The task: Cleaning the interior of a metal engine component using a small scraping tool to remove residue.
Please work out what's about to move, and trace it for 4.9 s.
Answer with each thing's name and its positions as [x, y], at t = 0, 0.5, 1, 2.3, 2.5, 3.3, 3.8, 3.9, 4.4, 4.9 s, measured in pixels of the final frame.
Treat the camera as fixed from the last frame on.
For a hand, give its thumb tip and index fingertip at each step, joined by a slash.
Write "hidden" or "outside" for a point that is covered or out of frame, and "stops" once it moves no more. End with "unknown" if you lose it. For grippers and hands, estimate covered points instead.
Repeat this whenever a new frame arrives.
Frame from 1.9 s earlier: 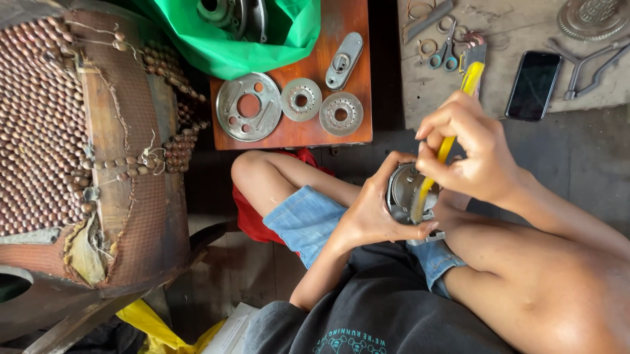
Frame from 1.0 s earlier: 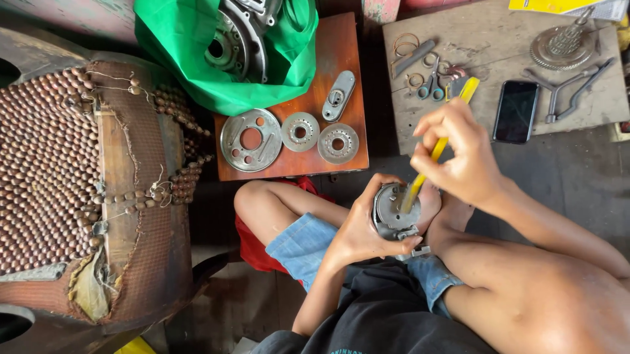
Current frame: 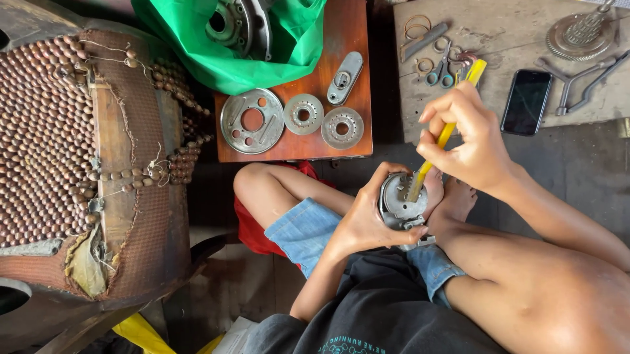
round grey metal engine component: [403, 202] [400, 199] [402, 194] [402, 195] [404, 195] [401, 191] [399, 188] stops
yellow-handled wire brush: [447, 132] [441, 132] [433, 139] [428, 150] [435, 145] [438, 143] [442, 126] [429, 147] [431, 144] [442, 130]
left hand: [423, 235]/[411, 175] [423, 230]/[407, 171] [427, 224]/[404, 165] [426, 223]/[404, 166] [428, 223]/[407, 166] [427, 219]/[404, 164] [424, 212]/[399, 160] stops
right hand: [424, 128]/[422, 122] [419, 128]/[419, 129] [412, 135]/[414, 134] [406, 150]/[405, 147] [413, 142]/[415, 138] [417, 138]/[419, 133] [419, 122]/[423, 118] [408, 145]/[410, 144] [409, 140]/[412, 137] [420, 126]/[424, 124]

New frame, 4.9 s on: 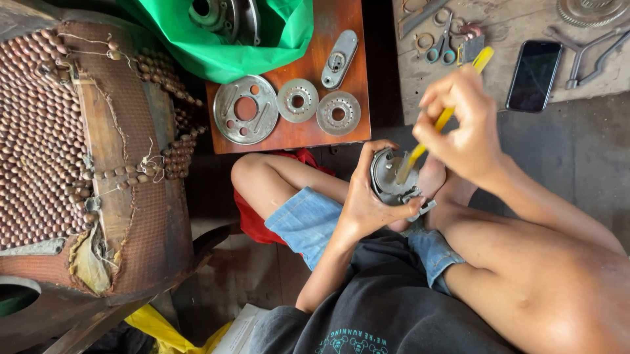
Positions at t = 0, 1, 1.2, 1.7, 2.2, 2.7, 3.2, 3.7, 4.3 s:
round grey metal engine component: [396, 179] [396, 178] [398, 181] [400, 181] [405, 185] stops
left hand: [422, 202]/[395, 149] [419, 198]/[378, 148] [420, 202]/[386, 152] [425, 202]/[395, 148] [428, 207]/[410, 149] [428, 208]/[412, 154] [426, 206]/[399, 157] [425, 206]/[394, 160] [425, 209]/[395, 161]
right hand: [420, 113]/[424, 111] [423, 111]/[423, 107] [418, 121]/[423, 122] [422, 120]/[426, 121] [423, 123]/[425, 125] [430, 116]/[428, 114] [428, 131]/[428, 127] [435, 128]/[434, 113] [432, 134]/[432, 112]

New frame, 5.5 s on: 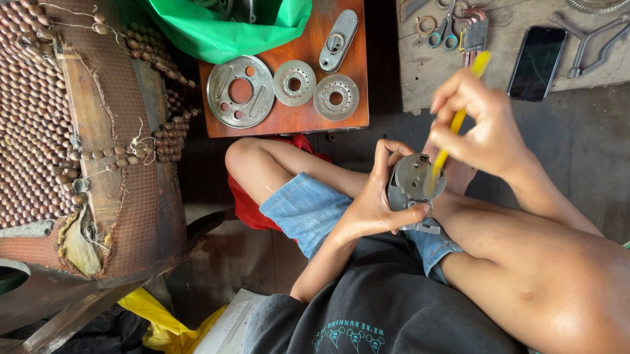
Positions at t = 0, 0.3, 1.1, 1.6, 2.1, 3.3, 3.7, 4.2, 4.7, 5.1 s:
yellow-handled wire brush: [456, 125] [448, 132] [443, 119] [438, 119] [440, 115] [432, 130] [434, 132] [436, 122] [439, 115] [427, 137]
right hand: [440, 131]/[440, 111] [431, 134]/[434, 117] [424, 116]/[429, 101] [418, 119]/[423, 106] [425, 119]/[429, 98] [410, 137]/[419, 126] [414, 138]/[420, 130] [416, 128]/[422, 115] [422, 123]/[426, 109] [408, 148]/[411, 136]

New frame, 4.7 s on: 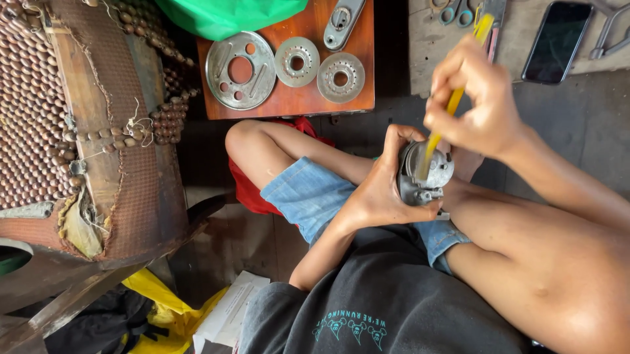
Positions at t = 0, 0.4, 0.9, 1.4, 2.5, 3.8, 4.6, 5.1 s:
yellow-handled wire brush: [455, 99] [441, 124] [438, 128] [452, 115] [452, 119] [441, 124] [440, 117] [448, 107]
left hand: [435, 204]/[420, 139] [436, 205]/[424, 135] [436, 205]/[425, 136] [445, 210]/[434, 138] [438, 206]/[434, 143] [434, 195]/[429, 139] stops
right hand: [435, 108]/[441, 93] [419, 134]/[423, 121] [413, 134]/[418, 120] [430, 116]/[434, 101] [431, 115]/[439, 104] [423, 121]/[424, 109] [425, 116]/[424, 100] [430, 107]/[429, 94]

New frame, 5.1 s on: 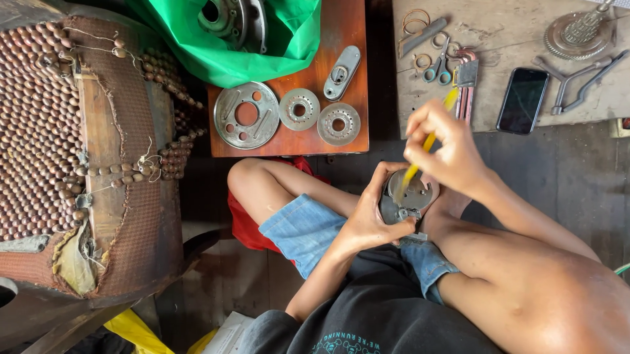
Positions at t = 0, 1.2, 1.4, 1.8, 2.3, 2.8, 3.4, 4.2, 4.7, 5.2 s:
yellow-handled wire brush: [426, 147] [422, 159] [420, 168] [427, 149] [424, 156] [423, 150] [416, 165] [421, 161] [427, 163] [430, 157]
right hand: [412, 146]/[410, 135] [406, 158]/[404, 147] [404, 168]/[403, 162] [411, 148]/[412, 136] [409, 157]/[408, 145] [405, 150]/[404, 137] [400, 164]/[397, 157] [404, 161]/[405, 155] [410, 162]/[411, 155] [411, 155]/[414, 150]

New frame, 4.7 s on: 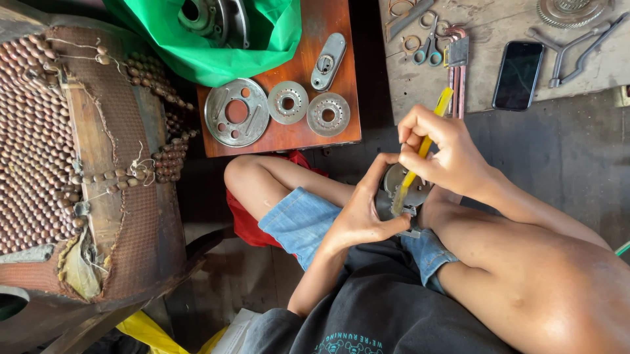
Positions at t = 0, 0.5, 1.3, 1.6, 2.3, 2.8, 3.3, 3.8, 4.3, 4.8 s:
yellow-handled wire brush: [422, 151] [424, 145] [431, 147] [423, 156] [433, 144] [436, 134] [434, 133] [422, 147] [430, 136] [428, 134]
left hand: [407, 220]/[413, 168] [408, 212]/[410, 157] [407, 223]/[418, 174] [408, 226]/[417, 177] [407, 229]/[420, 179] [409, 223]/[417, 173] [406, 223]/[416, 173] [405, 217]/[408, 163] [411, 225]/[415, 171] [410, 222]/[416, 173]
right hand: [405, 151]/[404, 144] [405, 144]/[407, 139] [412, 145]/[422, 145] [406, 154]/[413, 153] [417, 143]/[415, 138] [414, 134]/[418, 127] [417, 130]/[419, 124] [405, 144]/[406, 137] [416, 133]/[415, 128] [413, 131]/[409, 123]

